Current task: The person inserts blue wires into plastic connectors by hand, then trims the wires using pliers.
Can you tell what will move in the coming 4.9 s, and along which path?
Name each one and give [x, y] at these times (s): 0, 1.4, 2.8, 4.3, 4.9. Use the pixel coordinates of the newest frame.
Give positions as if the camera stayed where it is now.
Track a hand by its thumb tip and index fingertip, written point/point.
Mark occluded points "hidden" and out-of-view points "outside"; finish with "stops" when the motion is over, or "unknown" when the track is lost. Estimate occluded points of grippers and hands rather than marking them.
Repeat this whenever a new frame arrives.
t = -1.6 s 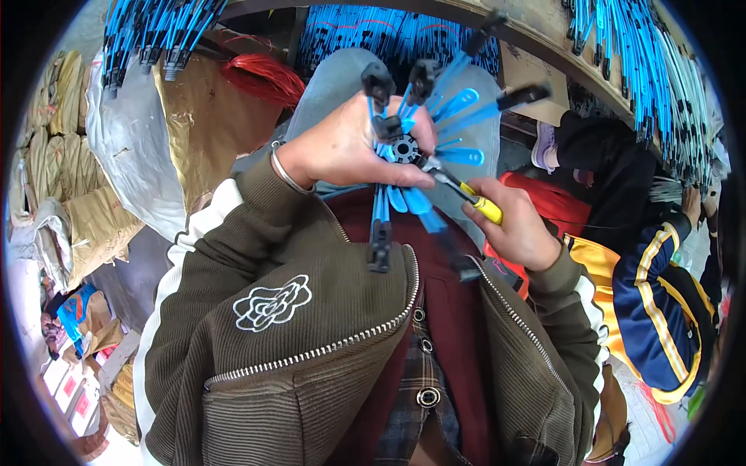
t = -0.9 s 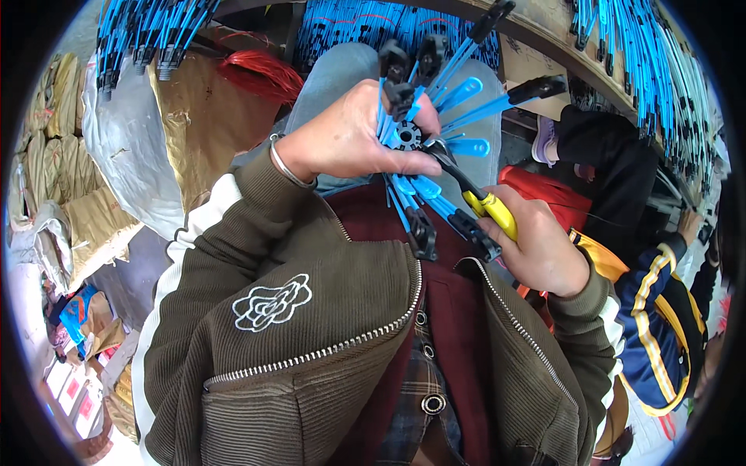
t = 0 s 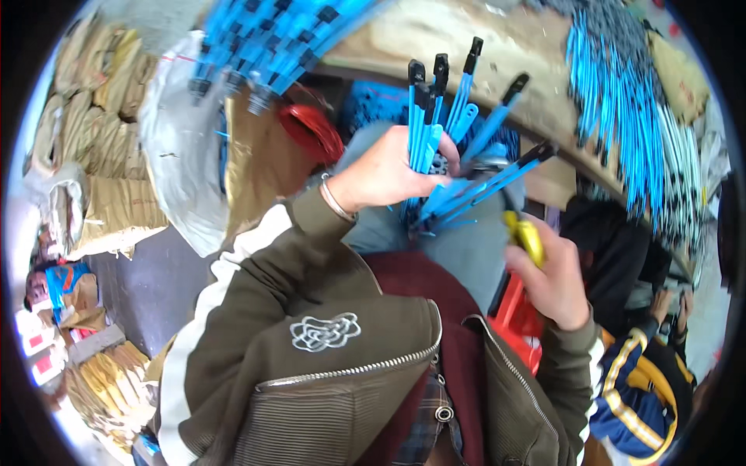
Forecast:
yellow-handled pliers: [513, 216] [549, 72] [551, 30] stops
bunch of blue ribs with black connectors: hidden hidden [563, 83] [565, 38] [551, 50]
left hand: [449, 188]/[449, 163] outside [559, 18]/[556, 10] [555, 7]/[567, 11] [551, 3]/[560, 10]
right hand: [508, 254]/[511, 228] [535, 83]/[546, 87] [574, 31]/[574, 35] [568, 29]/[576, 38] [639, 24]/[627, 36]

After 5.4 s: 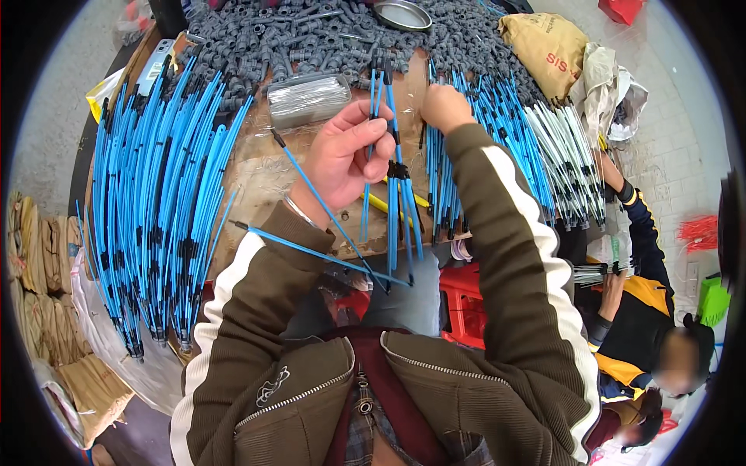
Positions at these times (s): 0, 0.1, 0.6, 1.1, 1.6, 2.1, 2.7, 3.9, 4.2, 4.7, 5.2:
right hand: [427, 98]/[434, 100] [424, 98]/[428, 99] [513, 59]/[500, 64] [437, 125]/[447, 129] [508, 95]/[506, 93] [438, 133]/[440, 139] [546, 80]/[531, 80] [513, 96]/[513, 101] [548, 109]/[550, 109] [549, 70]/[555, 76] [545, 76]/[552, 79]

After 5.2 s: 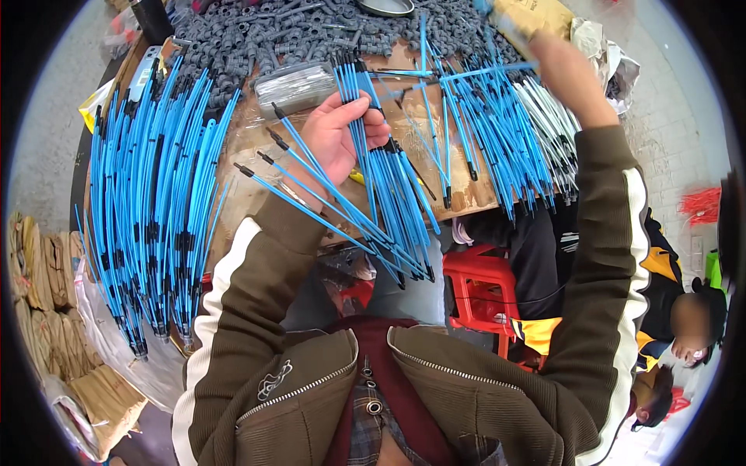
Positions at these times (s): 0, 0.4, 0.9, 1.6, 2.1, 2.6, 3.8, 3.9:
yellow-handled pliers: [357, 177] [357, 177] [357, 177] [357, 177] [357, 177] [357, 177] [362, 145] [371, 153]
bunch of blue ribs with black connectors: [378, 154] [379, 155] [391, 163] [389, 160] [433, 238] [359, 312] [316, 253] [315, 250]
left hand: [358, 99]/[365, 97] [357, 102]/[364, 97] [365, 105]/[377, 104] [378, 129]/[388, 118] [443, 209]/[455, 192] [383, 327]/[385, 301] [327, 247]/[333, 233] [329, 248]/[333, 234]
right hand: [529, 50]/[537, 52] [541, 24]/[552, 28] [429, 163]/[432, 161] [481, 48]/[487, 47] [496, 258]/[502, 247] [394, 342]/[395, 330] [369, 161]/[369, 140] [356, 120]/[355, 107]

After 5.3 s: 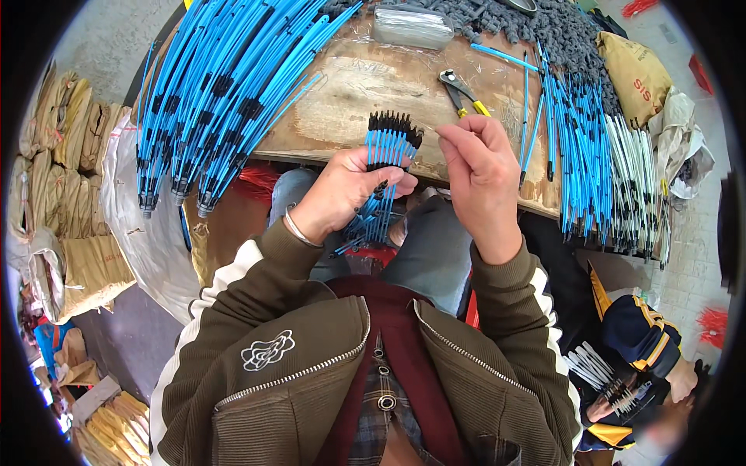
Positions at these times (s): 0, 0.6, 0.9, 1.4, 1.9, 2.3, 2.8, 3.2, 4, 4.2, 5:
bunch of blue ribs with black connectors: hidden [363, 168] [360, 175] [358, 173] [356, 176] [380, 176] [382, 172] [386, 172] [385, 176] [385, 178] [374, 185]
thin metal wire: [429, 128] hidden hidden hidden hidden [417, 130] [422, 122] [418, 123] [408, 125] [402, 128] [405, 192]
right hand: [447, 142]/[447, 130] [420, 146]/[418, 133] [398, 140]/[413, 133] [396, 147]/[410, 138] [405, 154]/[407, 141] [436, 144]/[434, 130] [442, 137]/[436, 122] [434, 133]/[433, 124] [431, 133]/[426, 123] [425, 135]/[419, 123] [416, 21]/[416, 15]

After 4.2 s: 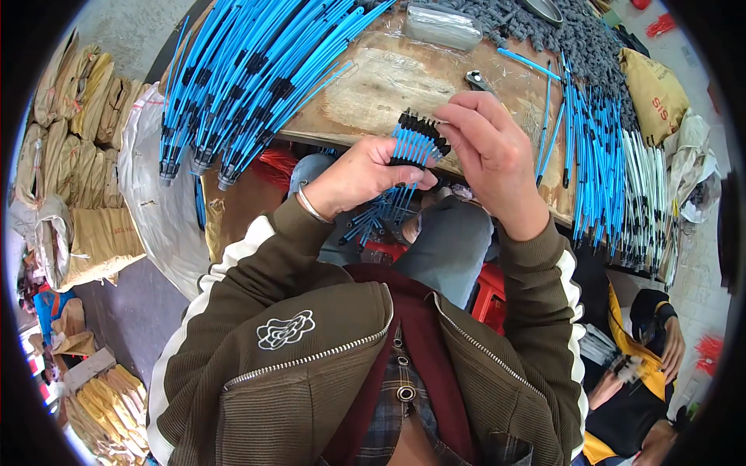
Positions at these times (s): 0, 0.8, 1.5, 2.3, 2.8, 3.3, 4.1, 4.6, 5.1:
bunch of blue ribs with black connectors: [407, 168] [396, 173] [401, 176] [404, 174] [406, 175] [402, 173] [401, 174] [392, 174] [389, 181]
thin metal wire: [429, 119] [426, 182] [414, 169] [415, 164] [419, 164] [415, 161] [414, 164] [404, 159] [396, 167]
thin metal wire: hidden hidden [484, 154] [484, 151] [484, 146] [469, 143] [466, 148] [441, 141] [413, 143]
left hand: [418, 173]/[432, 163] [410, 190]/[426, 182] [416, 186]/[434, 174] [416, 183]/[433, 174] [420, 181]/[436, 169] [415, 183]/[432, 175] [416, 183]/[431, 174] [412, 185]/[425, 176] [407, 189]/[422, 180]
right hand: [450, 127]/[445, 115] [445, 21]/[446, 16] [486, 166]/[485, 151] [492, 169]/[490, 151] [495, 165]/[489, 143] [477, 152]/[474, 140] [469, 152]/[465, 132] [463, 154]/[442, 128] [435, 157]/[422, 128]

